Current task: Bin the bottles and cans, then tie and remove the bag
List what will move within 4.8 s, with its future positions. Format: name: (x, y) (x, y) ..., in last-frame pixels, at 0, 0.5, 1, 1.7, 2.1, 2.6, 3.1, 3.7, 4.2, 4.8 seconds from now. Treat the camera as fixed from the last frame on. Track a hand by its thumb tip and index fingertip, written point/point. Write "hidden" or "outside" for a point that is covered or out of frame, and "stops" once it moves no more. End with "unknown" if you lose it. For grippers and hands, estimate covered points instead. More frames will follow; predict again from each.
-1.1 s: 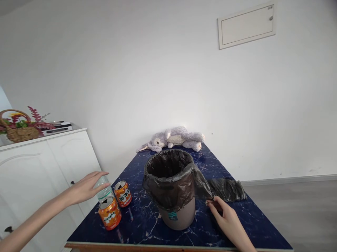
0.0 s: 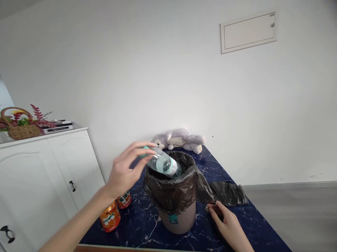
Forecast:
orange soda can: (124, 200) (124, 200) (121, 188) (175, 174) (175, 174) (175, 174) (175, 174) (175, 174) (175, 174) hidden
orange soda can: (110, 217) (110, 217) (110, 217) (110, 217) (110, 215) (135, 154) (164, 168) (160, 172) stops
translucent black trash bag: (172, 188) (172, 188) (172, 188) (172, 188) (172, 188) (172, 188) (172, 188) (172, 188) (171, 182) (171, 170)
left hand: (151, 157)/(156, 156) (133, 167)/(134, 162) (129, 181)/(126, 176) (145, 167)/(145, 155) (110, 217)/(114, 196) (139, 160)/(128, 146) (161, 163)/(159, 148) (143, 171)/(147, 181) (150, 155)/(148, 149) (125, 160)/(113, 153)
right hand: (209, 208)/(208, 210) (209, 209)/(208, 211) (209, 208)/(208, 212) (209, 207)/(207, 211) (209, 208)/(207, 211) (208, 208)/(207, 211) (208, 206)/(206, 210) (205, 189)/(200, 191) (191, 146)/(193, 140) (229, 149)/(234, 146)

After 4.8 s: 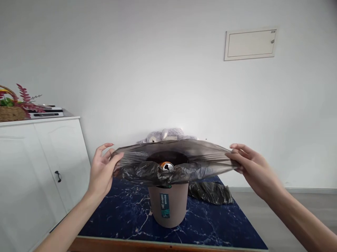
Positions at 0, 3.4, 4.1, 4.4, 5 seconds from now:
translucent black trash bag: (171, 167) (173, 155) (167, 159) stops
left hand: (126, 154)/(115, 146) (174, 155)/(172, 145) (148, 141)/(143, 145) (144, 140)/(144, 141) (146, 146)/(147, 151)

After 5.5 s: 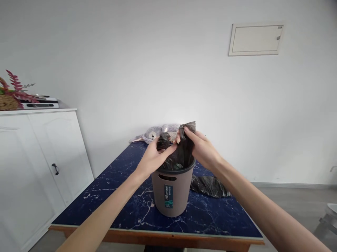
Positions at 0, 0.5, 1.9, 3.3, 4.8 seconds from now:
translucent black trash bag: (176, 154) (183, 153) (185, 164) (182, 159) (195, 155)
left hand: (176, 145)/(173, 140) (173, 146)/(175, 150) (167, 158)/(168, 157) (175, 135)/(172, 139) (189, 149)/(189, 146)
right hand: (183, 127)/(180, 136) (249, 162)/(239, 158) (212, 190)/(208, 167) (181, 143)/(187, 154) (189, 134)/(187, 148)

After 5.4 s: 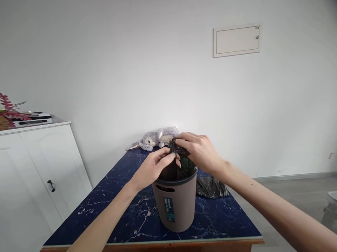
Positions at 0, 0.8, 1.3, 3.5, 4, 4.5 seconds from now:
translucent black trash bag: (176, 165) (169, 168) (173, 168) (212, 155) (203, 157) (195, 159)
taupe plastic waste bin: (175, 200) (175, 200) (175, 200) (175, 195) (160, 186) (153, 185)
left hand: (175, 154)/(179, 161) (161, 145)/(161, 149) (154, 153)/(149, 161) (176, 194)/(171, 185) (161, 183)/(157, 175) (152, 182)/(148, 173)
right hand: (189, 146)/(177, 148) (182, 162)/(169, 158) (200, 156)/(199, 161) (229, 144)/(229, 147) unknown

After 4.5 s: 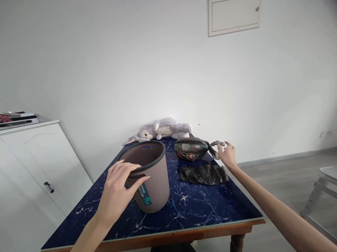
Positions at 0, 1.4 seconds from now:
taupe plastic waste bin: (148, 179) (148, 171)
folded spare black trash bag: (204, 174) (203, 212)
left hand: (146, 178)/(141, 168) (183, 208)/(172, 192)
right hand: (219, 147)/(224, 141) outside

